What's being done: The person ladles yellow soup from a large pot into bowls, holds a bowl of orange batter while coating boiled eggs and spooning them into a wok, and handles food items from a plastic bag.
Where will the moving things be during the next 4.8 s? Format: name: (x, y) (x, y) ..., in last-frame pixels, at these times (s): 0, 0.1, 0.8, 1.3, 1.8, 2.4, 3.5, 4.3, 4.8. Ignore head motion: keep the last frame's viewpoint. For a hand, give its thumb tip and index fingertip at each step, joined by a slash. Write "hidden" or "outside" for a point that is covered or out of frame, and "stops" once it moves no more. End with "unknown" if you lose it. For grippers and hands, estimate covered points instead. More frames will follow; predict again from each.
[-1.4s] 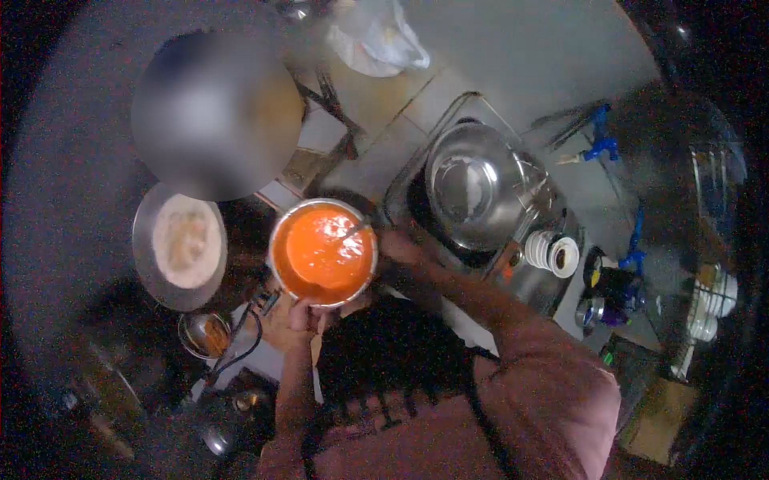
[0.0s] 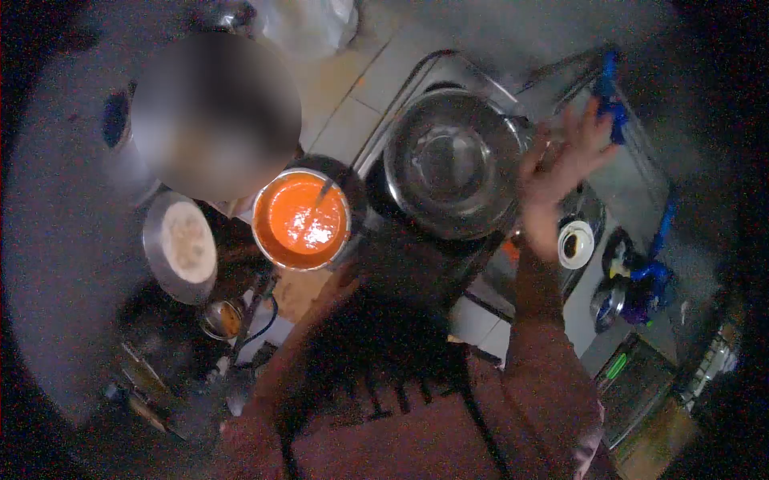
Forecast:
white plastic bag: (306, 24) (306, 24) (306, 24) (306, 24) (306, 24) (307, 7) (307, 99) (320, 98) (326, 104)
blue tap handle: (618, 122) (605, 109) (626, 136) (626, 136) (626, 136) (635, 139) (622, 125) stops
left hand: (358, 275)/(352, 256) (384, 244)/(360, 222) (397, 179)/(369, 163) (528, 129)/(520, 114) (490, 154)/(488, 147) outside (139, 109)/(208, 91) (180, 93)/(244, 84) (195, 90)/(252, 104)
right hand: (537, 123)/(561, 101) (587, 98)/(606, 75) (610, 138)/(599, 122) (532, 127)/(521, 113) (547, 144)/(534, 136) (636, 181)/(647, 162) (267, 71)/(264, 71) (272, 92)/(272, 93) (284, 105)/(285, 99)

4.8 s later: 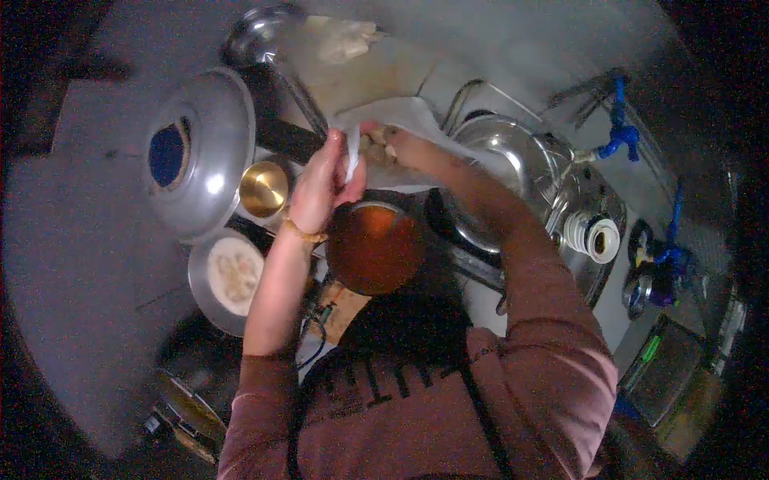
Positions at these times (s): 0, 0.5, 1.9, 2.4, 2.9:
handful of pale food chunks: (381, 149) (384, 139) (368, 250) stops
left hand: (331, 128)/(373, 145) (339, 123)/(378, 127) (312, 129)/(349, 127) (315, 138)/(354, 171) (332, 127)/(356, 178)
right hand: (373, 146)/(366, 140) (383, 145)/(380, 131) (344, 145)/(345, 143) (356, 133)/(349, 132) (392, 144)/(383, 133)

